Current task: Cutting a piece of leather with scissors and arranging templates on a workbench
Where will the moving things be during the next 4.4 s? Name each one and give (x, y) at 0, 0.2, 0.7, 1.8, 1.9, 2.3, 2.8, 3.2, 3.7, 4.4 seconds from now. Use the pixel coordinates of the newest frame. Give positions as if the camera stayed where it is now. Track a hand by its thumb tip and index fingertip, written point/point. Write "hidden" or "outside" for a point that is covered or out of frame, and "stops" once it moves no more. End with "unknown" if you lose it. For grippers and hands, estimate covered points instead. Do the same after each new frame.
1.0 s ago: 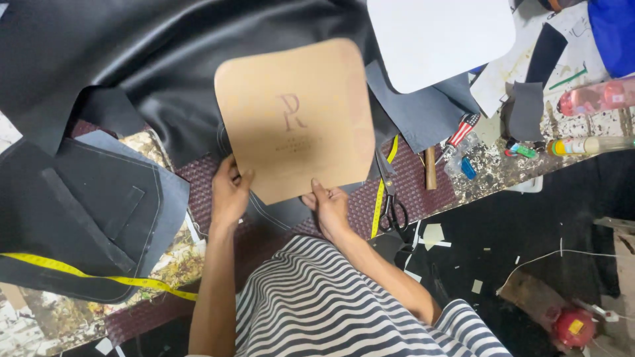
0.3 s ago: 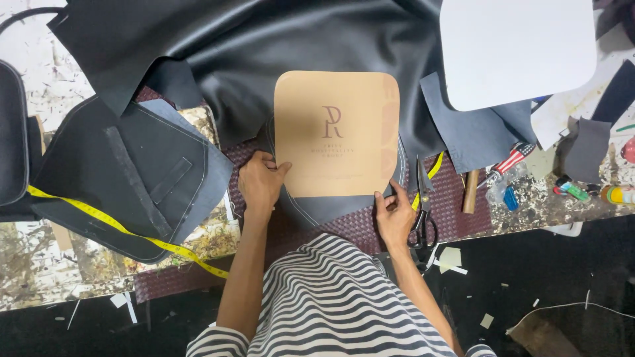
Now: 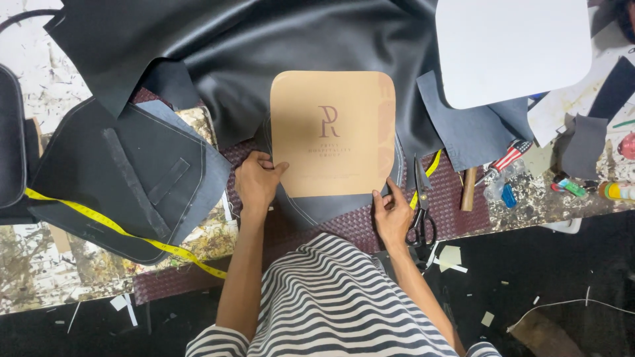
left hand: (285, 165)/(268, 159) (285, 166)/(269, 160) (284, 167)/(268, 162) (283, 167)/(267, 162) (284, 167)/(268, 162) (285, 167)/(269, 161) (279, 169)/(266, 163) (279, 171)/(265, 165) (276, 171)/(268, 164) (291, 177)/(265, 154)
right hand: (376, 192)/(387, 179) (376, 193)/(387, 180) (375, 194)/(387, 179) (373, 194)/(377, 176) (373, 193)/(377, 177) (370, 187)/(380, 173) (369, 186)/(380, 173) (369, 189)/(386, 175) (369, 187)/(389, 169) (380, 169)/(396, 173)

